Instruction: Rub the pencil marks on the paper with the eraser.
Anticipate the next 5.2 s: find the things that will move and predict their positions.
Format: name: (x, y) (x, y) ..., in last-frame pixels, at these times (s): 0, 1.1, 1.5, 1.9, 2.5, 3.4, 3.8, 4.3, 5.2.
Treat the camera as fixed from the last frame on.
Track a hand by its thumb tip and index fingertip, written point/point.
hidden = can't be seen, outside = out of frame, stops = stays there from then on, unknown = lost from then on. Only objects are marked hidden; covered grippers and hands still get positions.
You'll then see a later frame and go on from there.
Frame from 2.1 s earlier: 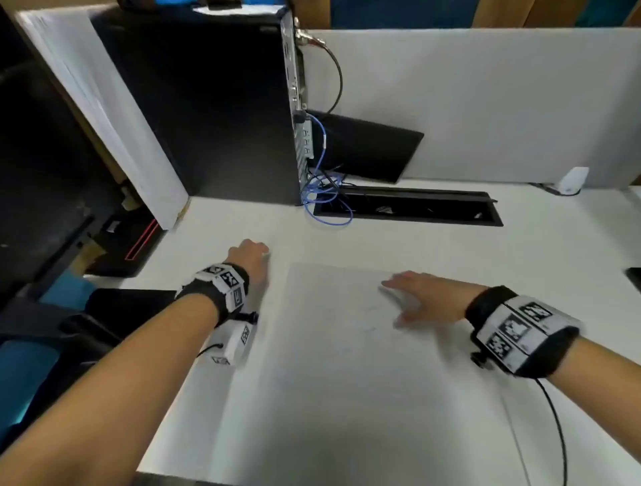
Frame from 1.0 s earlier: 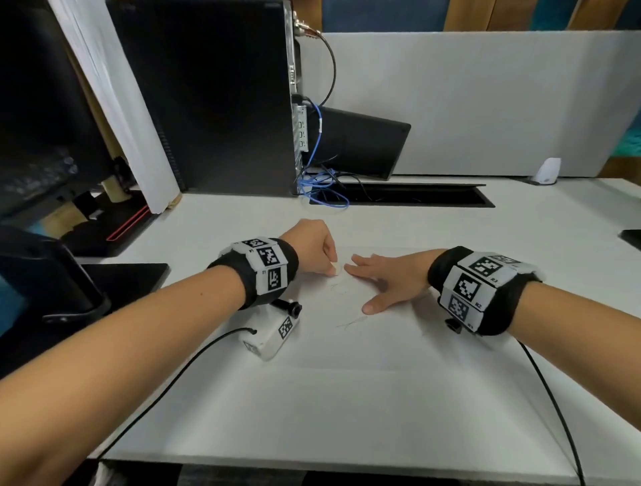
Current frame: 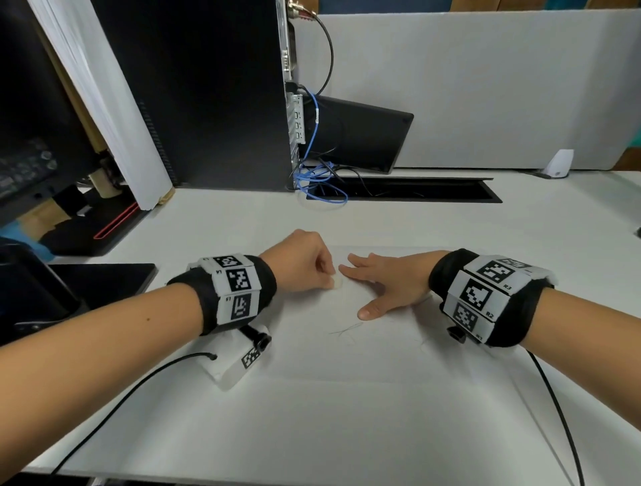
white eraser: (335, 282) (323, 281) (330, 274) (350, 277) (346, 276) (329, 296) (325, 305) (322, 311) (310, 310)
left hand: (339, 280)/(333, 277) (329, 282)/(323, 277) (326, 282)/(321, 247) (317, 312)/(327, 260) (342, 320)/(324, 274) (328, 334)/(331, 263) (328, 334)/(332, 267) (311, 344)/(318, 264) (311, 345)/(318, 272)
right hand: (357, 316)/(341, 263) (358, 316)/(339, 264) (337, 283)/(341, 277) (360, 283)/(364, 277) (333, 276)/(340, 274) (323, 285)/(335, 285) (318, 295)/(331, 295) (317, 306)/(332, 299) (304, 299)/(316, 292)

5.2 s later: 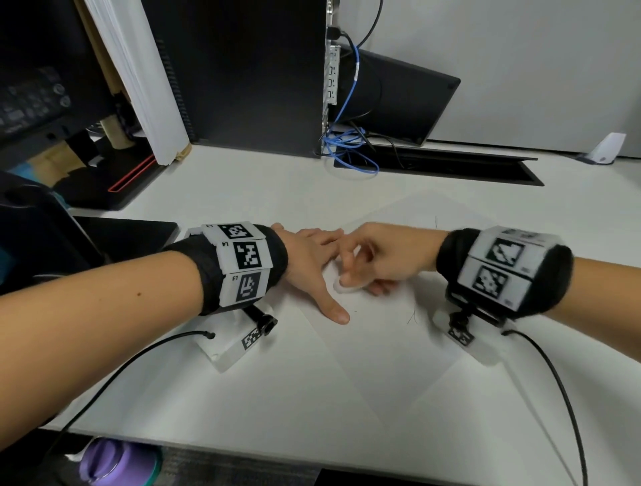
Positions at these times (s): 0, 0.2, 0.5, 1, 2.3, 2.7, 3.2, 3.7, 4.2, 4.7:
white eraser: (346, 285) (358, 275) (378, 278) (406, 265) (421, 278) (414, 310) (418, 306) (422, 308) (432, 292) (422, 287)
sheet of paper with pencil marks: (404, 295) (404, 295) (404, 295) (408, 280) (419, 285) stops
left hand: (347, 320)/(351, 245) (346, 320)/(347, 235) (345, 320)/(346, 234) (338, 301)/(358, 229) (398, 333)/(413, 250) stops
right hand: (339, 272)/(354, 266) (347, 268)/(367, 263) (368, 273)/(390, 268) (396, 270)/(405, 263) (410, 275)/(431, 275) (402, 299)/(428, 298) (410, 293)/(435, 293) (414, 295)/(442, 292) (425, 289)/(448, 291) (412, 281)/(433, 283)

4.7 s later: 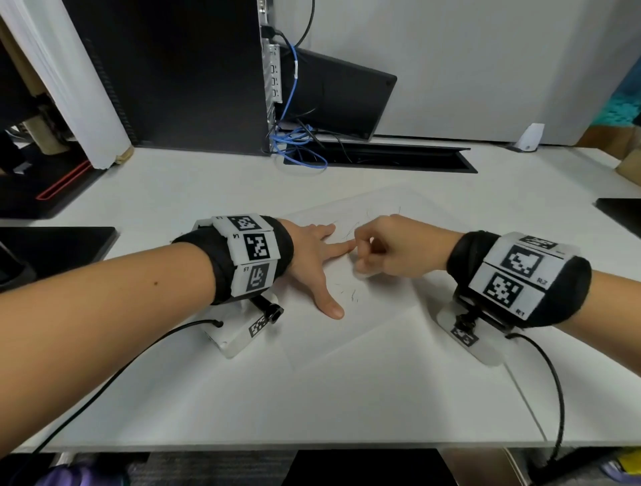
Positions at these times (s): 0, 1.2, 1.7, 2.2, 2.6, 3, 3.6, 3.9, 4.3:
white eraser: (362, 271) (350, 269) (343, 259) (312, 259) (332, 287) (336, 261) (336, 286) (338, 265) (352, 298)
left hand: (340, 316)/(357, 239) (340, 314)/(348, 234) (313, 306)/(326, 229) (311, 308)/(321, 243) (310, 309)/(325, 232) stops
right hand: (353, 266)/(370, 266) (344, 267)/(364, 261) (335, 266)/(338, 257) (307, 261)/(315, 258) (324, 287)/(333, 282) (333, 270)/(347, 267) (328, 283)/(342, 278) (329, 271)/(345, 264) (341, 298)/(356, 295)

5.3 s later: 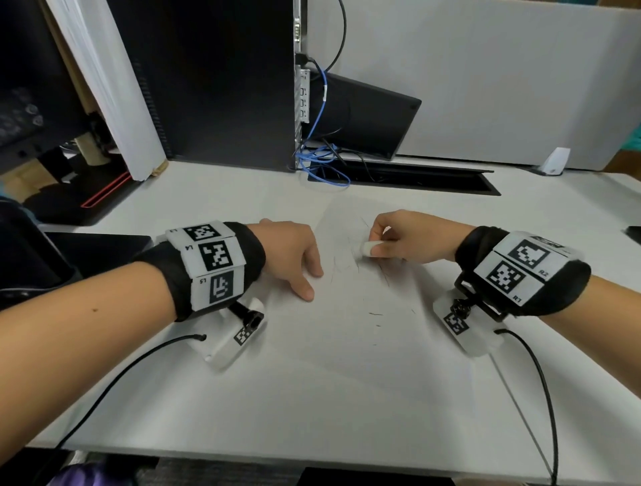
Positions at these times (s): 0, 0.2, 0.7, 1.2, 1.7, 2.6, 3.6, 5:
white eraser: (371, 248) (366, 251) (333, 276) (332, 273) (333, 259) (351, 236) (331, 277) (346, 253)
left hand: (317, 298)/(322, 273) (325, 293)/(326, 267) (333, 303)/(336, 238) (332, 307)/(335, 238) (331, 305)/(336, 236) (319, 296)/(330, 234) (321, 313)/(333, 238) (353, 254)/(351, 248)
right hand: (361, 249)/(375, 248) (357, 253)/(367, 251) (331, 278)/(337, 274) (330, 272)/(338, 269) (331, 263)/(337, 262) (349, 237)/(352, 234) (327, 276)/(328, 274) (378, 294)/(355, 242)

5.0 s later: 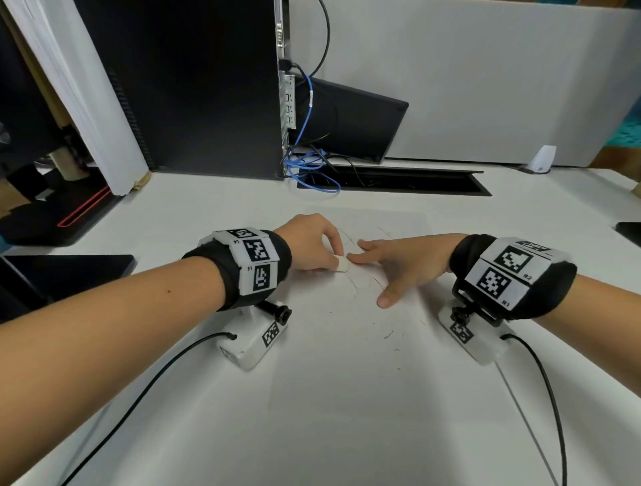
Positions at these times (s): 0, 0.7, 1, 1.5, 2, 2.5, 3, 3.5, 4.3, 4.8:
white eraser: (340, 264) (350, 273) (348, 268) (339, 262) (361, 257) (371, 280) (364, 274) (362, 258) (352, 275) (364, 262)
left hand: (347, 265)/(344, 258) (356, 275)/(350, 273) (355, 273)/(347, 268) (350, 269)/(341, 263) (371, 260)/(363, 254) (374, 280)/(366, 273) (370, 276)/(363, 269) (369, 260)/(361, 253) (357, 278)/(347, 271) (370, 267)/(363, 259)
right hand: (374, 305)/(348, 251) (367, 311)/(339, 254) (368, 310)/(341, 251) (367, 311)/(343, 251) (379, 304)/(357, 245) (379, 304)/(359, 247) (380, 301)/(362, 243) (380, 302)/(360, 244) (378, 302)/(361, 242) (390, 304)/(364, 245)

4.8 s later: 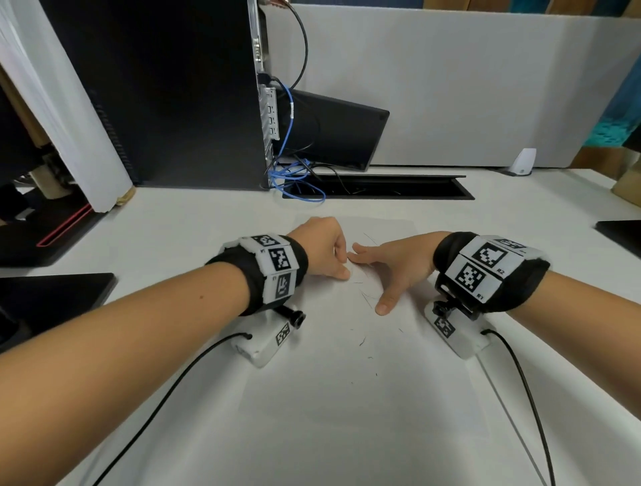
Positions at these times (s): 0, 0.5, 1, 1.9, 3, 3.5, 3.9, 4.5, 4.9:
white eraser: (348, 271) (369, 297) (361, 277) (363, 300) (369, 298) (367, 270) (389, 278) (389, 302) (398, 281)
left hand: (354, 276)/(346, 268) (371, 297)/(363, 292) (366, 278)/(357, 278) (368, 300)/(357, 296) (373, 301)/(364, 296) (359, 276)/(358, 238) (374, 323)/(375, 259) (375, 332)/(372, 257) (375, 333)/(371, 256)
right hand: (374, 312)/(349, 253) (369, 324)/(331, 282) (371, 323)/(337, 272) (374, 318)/(341, 266) (373, 328)/(335, 282) (359, 270)/(366, 268) (376, 281)/(378, 273) (379, 296)/(383, 294) (383, 283)/(389, 284)

